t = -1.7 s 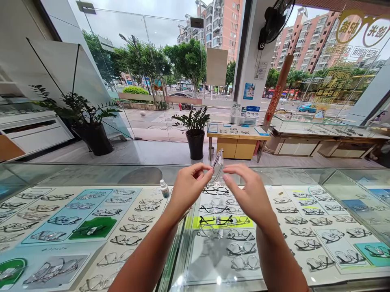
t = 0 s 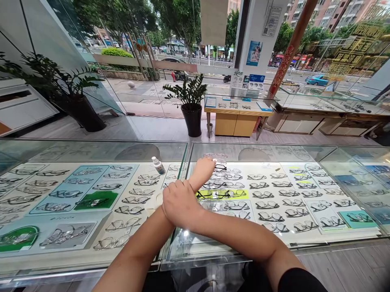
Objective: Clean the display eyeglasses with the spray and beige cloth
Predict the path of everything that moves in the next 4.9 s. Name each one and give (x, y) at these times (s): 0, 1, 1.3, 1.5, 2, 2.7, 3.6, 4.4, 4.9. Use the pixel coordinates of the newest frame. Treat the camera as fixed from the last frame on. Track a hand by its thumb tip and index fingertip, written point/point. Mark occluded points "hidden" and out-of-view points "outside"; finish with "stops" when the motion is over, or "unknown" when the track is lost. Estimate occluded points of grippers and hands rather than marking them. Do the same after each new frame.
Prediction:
black-framed eyeglasses: (219, 165) (228, 162) (223, 163) (219, 167) (201, 179) (211, 158) (209, 163) (209, 162) (196, 161)
left hand: (212, 168)/(212, 169) (219, 166)/(218, 168) (215, 171)/(214, 170) (211, 175)/(210, 174) (204, 175)/(199, 177) (211, 166)/(209, 160) (206, 167)/(207, 166) (207, 169)/(206, 165) (191, 161)/(192, 159)
right hand: (165, 200)/(168, 199) (156, 213)/(163, 210) (135, 256)/(142, 249) (133, 259)/(145, 245) (185, 220)/(197, 236) (212, 162)/(213, 165) (210, 168)/(210, 171) (211, 167)/(210, 169) (214, 165)/(214, 170)

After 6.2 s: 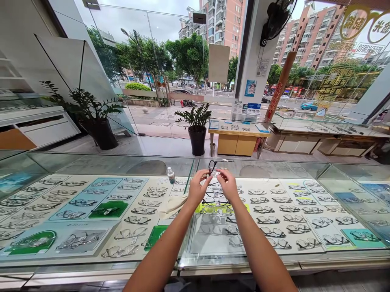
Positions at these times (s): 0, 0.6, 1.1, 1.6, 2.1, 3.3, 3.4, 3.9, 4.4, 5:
black-framed eyeglasses: (215, 167) (218, 170) (223, 170) (225, 168) (213, 176) (214, 174) (216, 174) (216, 173) (209, 181) (210, 181)
small spray bottle: (171, 175) (171, 175) (171, 175) (175, 170) (193, 178) (203, 184) (205, 185) (206, 185) (197, 180) (192, 178)
left hand: (211, 177)/(210, 173) (214, 181)/(208, 174) (176, 169)/(163, 166) (182, 171)/(180, 170) (186, 168)/(195, 186) (212, 179)/(202, 192) (213, 180)/(202, 193) (214, 181)/(204, 193) (203, 174)/(197, 189) (197, 171)/(195, 183)
right hand: (217, 175)/(215, 171) (213, 178)/(209, 175) (222, 172)/(218, 172) (224, 170)/(220, 170) (212, 177)/(208, 181) (215, 175)/(210, 180) (217, 174)/(212, 178) (217, 174)/(213, 178) (209, 182)/(208, 188) (210, 181)/(208, 187)

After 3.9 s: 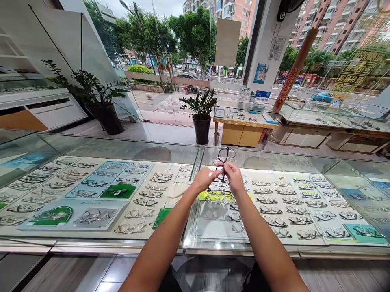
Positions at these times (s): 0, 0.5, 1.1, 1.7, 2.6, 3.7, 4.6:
black-framed eyeglasses: (223, 163) (215, 171) (216, 170) (220, 167) (219, 167) (220, 167) (216, 170)
small spray bottle: (211, 174) (202, 168) (197, 167) (179, 161) stops
beige cloth: (179, 190) (179, 190) (179, 190) (179, 190) (179, 190) (194, 182) (206, 174)
left hand: (220, 171)/(209, 181) (209, 163)/(203, 178) (203, 159)/(200, 171) (184, 167)/(179, 162) (186, 165)/(174, 161) (200, 179)/(194, 174) (205, 159)/(202, 159)
right hand: (224, 163)/(219, 168) (216, 172)/(213, 177) (217, 170)/(214, 176) (221, 167)/(218, 172) (221, 167)/(218, 172) (221, 167)/(218, 172) (217, 169)/(213, 175)

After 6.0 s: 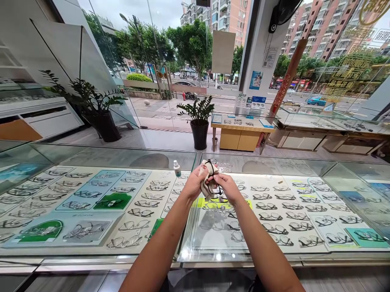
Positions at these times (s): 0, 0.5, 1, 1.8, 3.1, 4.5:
black-framed eyeglasses: (213, 178) (221, 158) (222, 155) (230, 161) (225, 161) (222, 157)
beige cloth: (207, 181) (211, 165) (217, 165) (219, 154) stops
left hand: (210, 168)/(213, 169) (213, 143)/(216, 152) (222, 151)/(217, 158) (222, 153)/(221, 156) (220, 152)/(219, 152) (216, 141)/(220, 146)
right hand: (213, 176)/(208, 182) (221, 158)/(214, 167) (225, 160)/(227, 175) (227, 157)/(222, 172) (224, 156)/(216, 168) (222, 153)/(214, 165)

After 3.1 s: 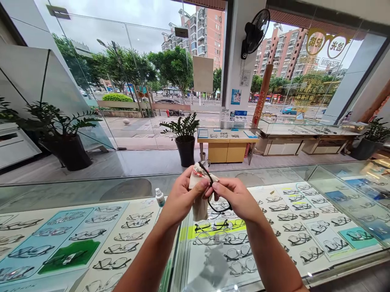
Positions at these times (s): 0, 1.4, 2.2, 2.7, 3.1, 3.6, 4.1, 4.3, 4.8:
black-framed eyeglasses: (214, 188) (211, 183) (221, 165) (217, 164) (210, 163) stops
beige cloth: (199, 193) (202, 192) (215, 197) (216, 198) (207, 200) (213, 195) (215, 196) (213, 197) (208, 197)
left hand: (208, 179)/(207, 177) (203, 168)/(208, 170) (218, 178)/(224, 182) (224, 182)/(224, 174) (210, 172)/(209, 170) (208, 173)/(213, 167) (211, 175)/(217, 174) (212, 175)/(216, 173) (212, 175)/(211, 174)
right hand: (212, 184)/(204, 198) (210, 180)/(202, 193) (225, 165)/(215, 170) (222, 167)/(212, 171) (207, 180)/(201, 168) (213, 174)/(204, 167) (212, 174)/(205, 173) (212, 174)/(203, 168) (212, 181)/(202, 168)

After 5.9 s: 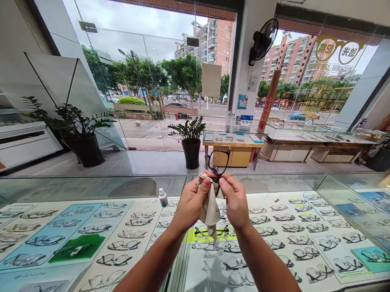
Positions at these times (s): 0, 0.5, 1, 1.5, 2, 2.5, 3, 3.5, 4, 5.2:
black-framed eyeglasses: (218, 170) (218, 172) (218, 172) (215, 172) (218, 171) (215, 168) (233, 167) (225, 170) (220, 188) (210, 169)
beige cloth: (210, 205) (202, 214) (203, 210) (202, 199) (208, 202) (212, 202) (196, 190) (179, 207) hidden hidden
left hand: (210, 179)/(217, 178) (208, 181)/(217, 183) (213, 191)/(217, 179) (210, 193)/(215, 181) (209, 185)/(214, 180) (216, 185)/(217, 181) (199, 170)/(199, 178) (186, 177)/(183, 176) (216, 194)/(207, 164) (203, 177)/(187, 160)
right hand: (220, 179)/(207, 177) (218, 182)/(206, 177) (219, 178)/(206, 178) (216, 180)/(204, 178) (216, 181)/(207, 194) (218, 180)/(207, 186) (238, 170)/(229, 170) (232, 171)/(224, 176) (224, 182)/(220, 194) (225, 178)/(233, 163)

